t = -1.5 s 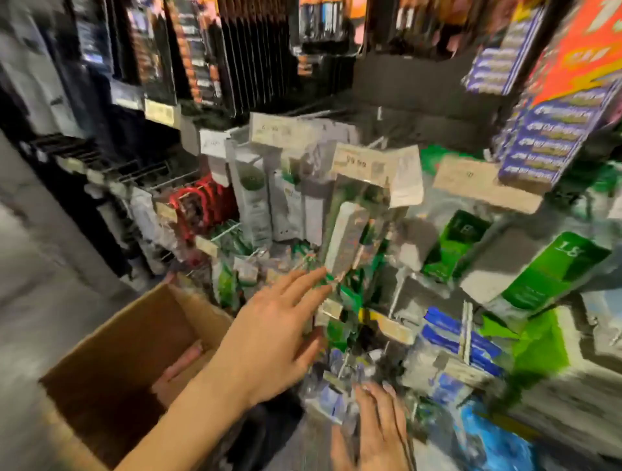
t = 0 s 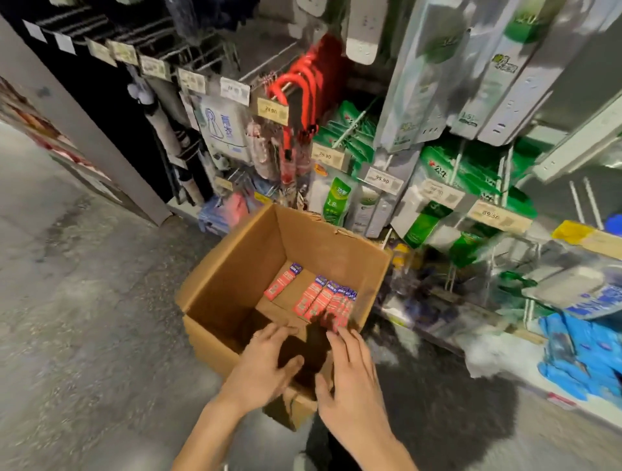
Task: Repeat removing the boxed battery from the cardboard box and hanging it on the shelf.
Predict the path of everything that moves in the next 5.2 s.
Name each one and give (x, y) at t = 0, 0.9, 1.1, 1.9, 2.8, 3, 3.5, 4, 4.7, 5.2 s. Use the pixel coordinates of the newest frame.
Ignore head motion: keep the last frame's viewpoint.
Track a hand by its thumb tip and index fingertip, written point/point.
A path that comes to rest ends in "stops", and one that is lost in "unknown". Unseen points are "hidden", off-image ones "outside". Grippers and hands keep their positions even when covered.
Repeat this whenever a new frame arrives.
blue and orange 12-battery pack: (332, 304) (332, 304) (332, 304) (311, 258) outside outside hidden hidden hidden hidden
blue and orange 12-battery pack: (340, 307) (340, 307) (340, 307) (301, 256) outside outside hidden hidden hidden hidden
left hand: (301, 357)/(297, 331) (334, 314)/(328, 298) (329, 309)/(330, 295) (302, 275)/(298, 264) outside unknown
right hand: (317, 367)/(331, 320) (301, 327)/(326, 299) (308, 322)/(329, 297) (297, 268)/(303, 257) outside unknown

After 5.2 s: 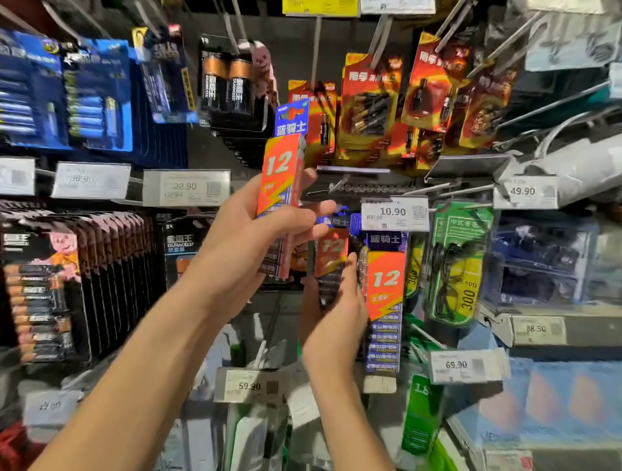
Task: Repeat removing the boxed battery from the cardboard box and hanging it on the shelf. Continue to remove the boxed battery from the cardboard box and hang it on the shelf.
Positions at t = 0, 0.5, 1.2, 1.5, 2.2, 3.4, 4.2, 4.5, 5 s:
blue and orange 12-battery pack: (332, 257) (324, 252) (331, 219) hidden hidden hidden hidden hidden hidden
blue and orange 12-battery pack: (282, 185) (273, 233) (331, 297) (344, 294) (335, 262) (326, 274) stops
white 10.90 price tag holder: (348, 172) (346, 187) (346, 187) (346, 187) (340, 189) hidden hidden hidden hidden
left hand: (312, 217)/(310, 176) (309, 273)/(300, 230) (343, 297)/(342, 290) (334, 246)/(320, 199) (305, 246)/(315, 195) outside unknown
right hand: (327, 297)/(353, 258) (303, 281)/(345, 269) (298, 371)/(347, 285) (318, 347)/(362, 271) (318, 299)/(361, 250) outside unknown

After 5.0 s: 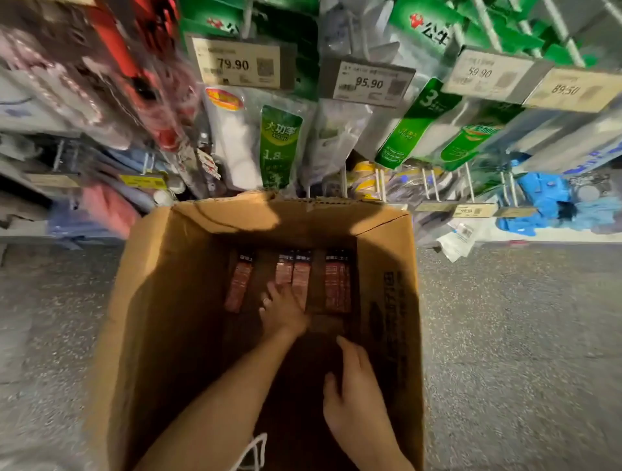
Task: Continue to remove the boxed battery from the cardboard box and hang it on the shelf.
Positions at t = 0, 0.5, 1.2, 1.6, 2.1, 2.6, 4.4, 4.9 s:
blue and orange 12-battery pack: (300, 280) (305, 273) (335, 348) outside hidden hidden hidden hidden
blue and orange 12-battery pack: (283, 277) (281, 284) (318, 336) outside hidden hidden hidden hidden
left hand: (311, 311)/(285, 285) (304, 292)/(288, 258) (331, 378)/(348, 337) outside unknown
right hand: (328, 373)/(336, 330) (320, 345)/(329, 314) (327, 366)/(335, 346) outside outside unknown

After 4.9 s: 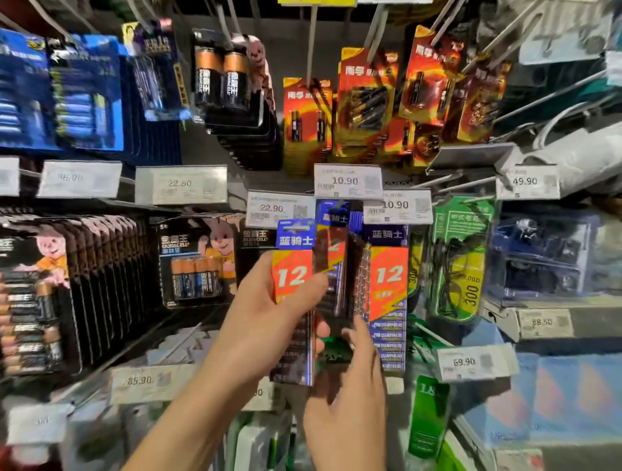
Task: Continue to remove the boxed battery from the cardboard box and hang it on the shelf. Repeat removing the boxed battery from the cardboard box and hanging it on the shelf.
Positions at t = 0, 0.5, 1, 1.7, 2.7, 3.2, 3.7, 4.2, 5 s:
blue and orange 12-battery pack: (294, 299) (355, 304) (346, 278) (334, 256) stops
left hand: (326, 278)/(322, 269) (364, 269)/(361, 259) (307, 186)/(307, 160) (313, 212)/(319, 192) (338, 314)/(342, 251) unknown

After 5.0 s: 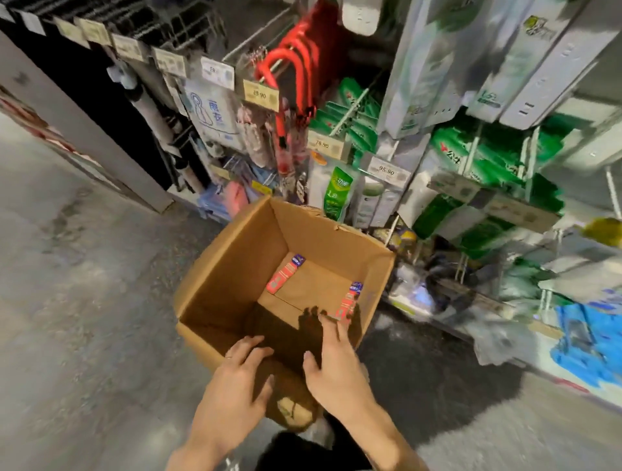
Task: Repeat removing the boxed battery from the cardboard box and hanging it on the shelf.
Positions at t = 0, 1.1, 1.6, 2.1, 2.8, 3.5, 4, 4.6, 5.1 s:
blue and orange 12-battery pack: (349, 301) (346, 299) (305, 279) outside hidden hidden hidden hidden hidden
blue and orange 12-battery pack: (354, 303) (353, 301) (298, 281) outside hidden hidden hidden hidden hidden
left hand: (273, 379)/(275, 352) (344, 316)/(346, 294) (309, 299)/(306, 287) outside/(415, 417) unknown
right hand: (306, 346)/(319, 310) (306, 341)/(326, 328) (303, 342)/(301, 305) (431, 427)/(456, 432) unknown

